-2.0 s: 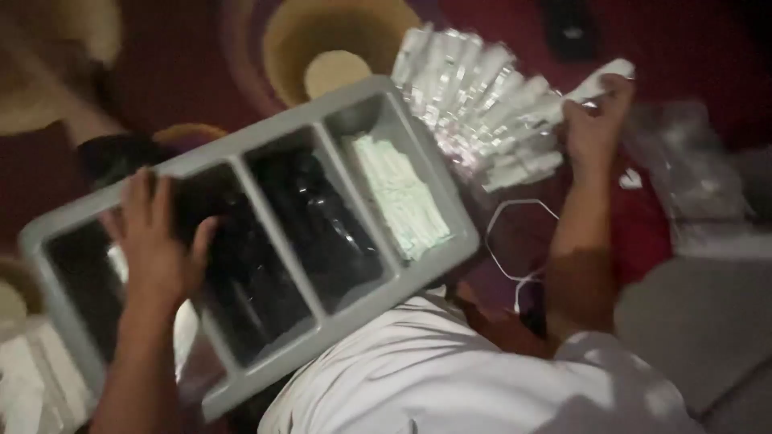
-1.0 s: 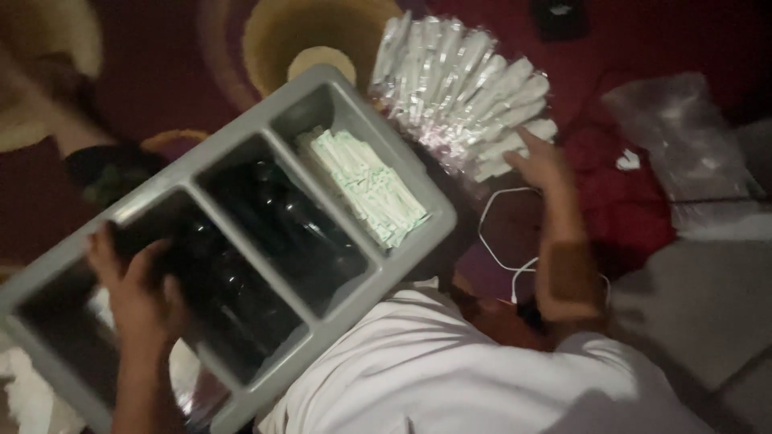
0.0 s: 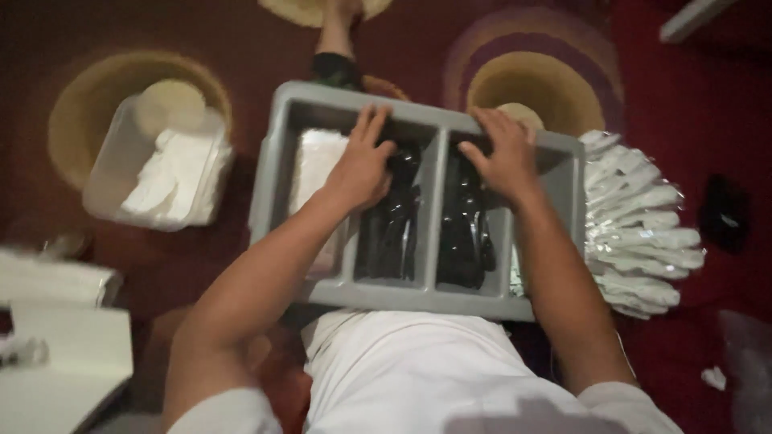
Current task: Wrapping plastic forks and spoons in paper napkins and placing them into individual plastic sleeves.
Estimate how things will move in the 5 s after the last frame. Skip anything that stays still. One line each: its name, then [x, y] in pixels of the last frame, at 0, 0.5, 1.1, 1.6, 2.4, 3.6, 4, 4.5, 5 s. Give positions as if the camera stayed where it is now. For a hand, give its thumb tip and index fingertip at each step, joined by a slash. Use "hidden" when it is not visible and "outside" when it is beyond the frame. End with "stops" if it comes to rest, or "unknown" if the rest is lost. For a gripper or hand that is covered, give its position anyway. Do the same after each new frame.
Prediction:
gray four-compartment cutlery tray: [425, 203] [436, 199] [426, 207] [434, 210] [439, 208] [432, 221] [437, 215] stops
clear plastic tub of napkins: [159, 164] [159, 164] [159, 164] [178, 150] [167, 156] [235, 218] stops
white paper napkin: hidden hidden hidden hidden hidden [505, 161] [453, 165] [456, 181] [467, 181]
left hand: [384, 176]/[390, 152] [408, 163]/[408, 132] [231, 80]/[220, 74] [150, 169]/[153, 174] [213, 185]/[202, 177] [491, 160]/[511, 131] [446, 161]/[455, 151] [453, 165]/[468, 169] [445, 180]/[447, 167]
right hand: [460, 146]/[472, 109] [477, 155]/[485, 117] [470, 155]/[475, 120] [482, 159]/[490, 128] [488, 166]/[498, 135] [487, 157]/[488, 128] [511, 162]/[511, 123] [483, 178]/[482, 141] [484, 181]/[484, 173]

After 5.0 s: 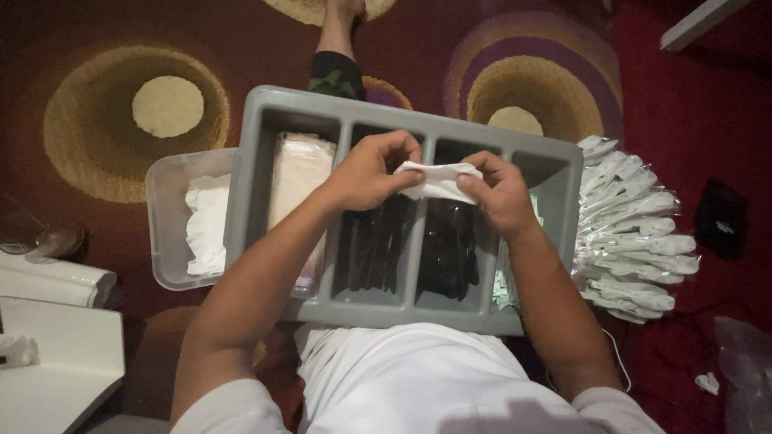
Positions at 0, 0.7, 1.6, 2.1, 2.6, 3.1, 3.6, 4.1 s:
white paper napkin: [439, 181] [436, 198] [432, 167] [431, 165] [423, 165] [426, 169] [428, 169] [424, 163]
left hand: [416, 180]/[418, 168] [430, 207]/[416, 198] [407, 133]/[396, 130] [394, 125]/[389, 124] [387, 119]/[385, 120] [404, 141]/[392, 124] [405, 144]/[398, 128] [393, 126]/[391, 114]
right hand: [456, 180]/[457, 173] [452, 191]/[455, 188] [490, 161]/[494, 163] [496, 156]/[500, 156] [476, 164]/[478, 159] [485, 160]/[487, 159] stops

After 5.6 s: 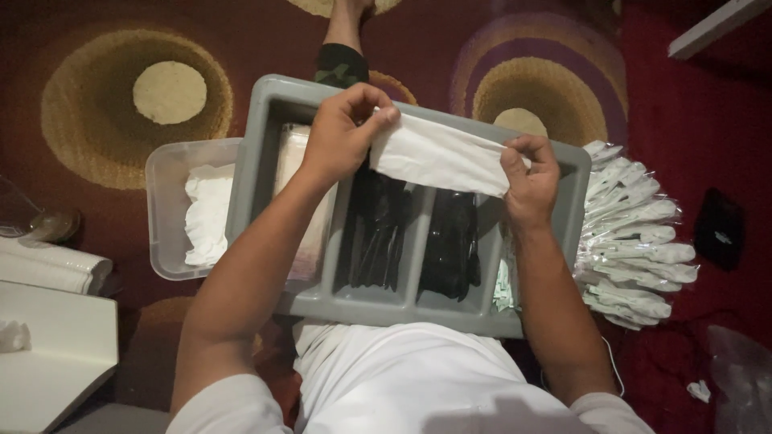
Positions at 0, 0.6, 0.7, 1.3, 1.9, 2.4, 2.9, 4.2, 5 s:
white paper napkin: [439, 154] [442, 147] [442, 143] [435, 165] [441, 216] [468, 185] [431, 260] [563, 131] [551, 144]
left hand: [397, 112]/[395, 109] [383, 100]/[374, 76] [380, 97]/[366, 70] [436, 165]/[441, 139] [432, 168]/[447, 145] [448, 196]/[466, 176] [470, 232]/[506, 212] [387, 204]/[379, 193] [384, 185]/[383, 190]
right hand: [510, 148]/[517, 146] [510, 154]/[523, 142] [516, 149]/[529, 139] [544, 143]/[559, 131] [463, 219]/[456, 207] [484, 255]/[493, 218] [438, 256]/[436, 250] [600, 148]/[621, 108] [586, 156]/[601, 119]

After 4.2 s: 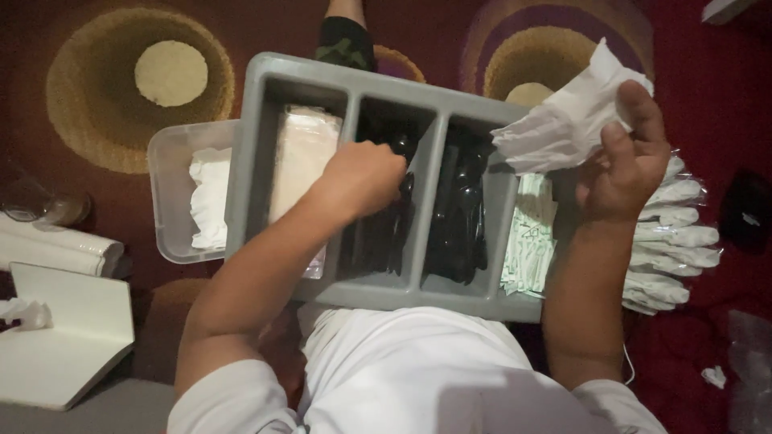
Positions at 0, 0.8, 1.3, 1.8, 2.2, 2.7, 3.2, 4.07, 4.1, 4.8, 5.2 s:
white paper napkin: [569, 115] [557, 129] [529, 128] [497, 136] [495, 139] [500, 140] [501, 137] [508, 137] [508, 139] [466, 120] [468, 132]
black plastic fork: hidden hidden hidden [462, 188] [470, 205] [475, 182] [477, 173] [477, 170] [476, 170] [438, 169] [442, 178]
left hand: [387, 194]/[379, 183] [384, 174]/[382, 179] [447, 149]/[453, 136] [466, 174]/[472, 161] [474, 210]/[477, 158] [476, 204]/[466, 171] [464, 202]/[463, 165] [465, 194]/[463, 160] [465, 193]/[463, 160] [454, 158]/[440, 128] [463, 170]/[450, 131]
right hand: [608, 131]/[631, 89] [593, 141]/[610, 101] [532, 158]/[564, 107] [468, 187]/[504, 132] [481, 182]/[528, 120] [482, 162]/[535, 104] [486, 154]/[540, 101] [532, 163]/[554, 115] [529, 165]/[550, 118] [509, 214]/[503, 195] [505, 200]/[498, 139]

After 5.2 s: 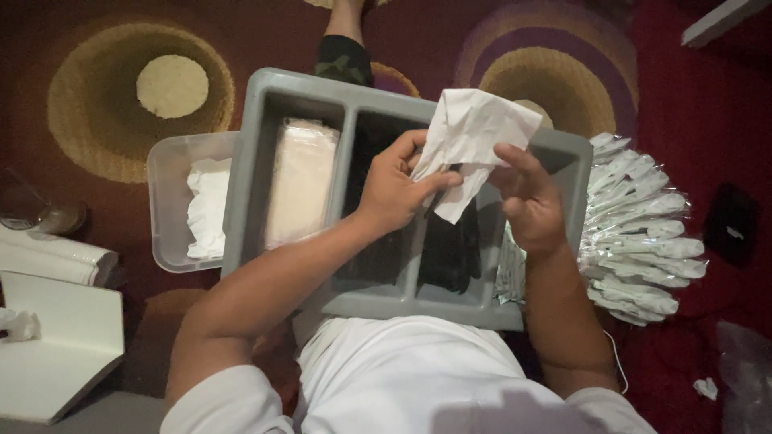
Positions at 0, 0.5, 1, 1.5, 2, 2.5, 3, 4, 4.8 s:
white paper napkin: [468, 142] [471, 143] [480, 141] [448, 157] [453, 162] [447, 166] [437, 167] [442, 188] [435, 176]
black plastic fork: [442, 187] [443, 186] [456, 179] [437, 192] [435, 200] [435, 201] [434, 195] [441, 210] [434, 201]
left hand: [463, 178]/[450, 140] [459, 182]/[443, 131] [454, 166]/[435, 132] [436, 140]/[429, 126] [443, 160]/[444, 154] [441, 158]/[430, 144] [434, 154]/[428, 141] [448, 176]/[438, 141] [435, 148]/[433, 140]
right hand: [503, 209]/[497, 149] [471, 212]/[459, 161] [468, 196]/[465, 152] [437, 205]/[436, 166] [437, 208]/[433, 186] [436, 213]/[428, 189] [448, 217]/[456, 164] [472, 185]/[454, 162] [454, 189]/[468, 145]

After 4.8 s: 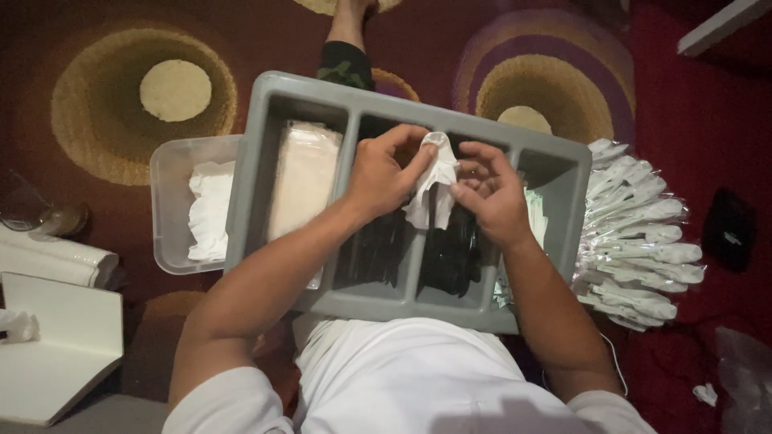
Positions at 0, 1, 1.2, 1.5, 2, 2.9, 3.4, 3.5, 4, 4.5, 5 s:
white paper napkin: [434, 178] [437, 184] [432, 182] [430, 183] [464, 156] [476, 149] [489, 142] stops
black plastic fork: [433, 203] [434, 206] [432, 202] [431, 203] [453, 181] [468, 162] [480, 155] stops
left hand: [434, 150]/[433, 142] [439, 157]/[440, 149] [436, 154]/[439, 149] [437, 154]/[441, 151] [454, 170]/[444, 144] [446, 189]/[445, 187] [449, 197]/[453, 184] [449, 196]/[451, 178] [468, 192]/[477, 188] [468, 193]/[469, 190] [464, 182]/[462, 181]
right hand: [453, 191]/[467, 148] [442, 188]/[447, 173] [448, 191]/[443, 169] [449, 194]/[442, 171] [475, 176]/[471, 148] [468, 172]/[489, 128] [466, 171]/[503, 123] [468, 166]/[510, 118] [460, 164]/[490, 125] [463, 164]/[490, 127] [467, 158]/[494, 124]

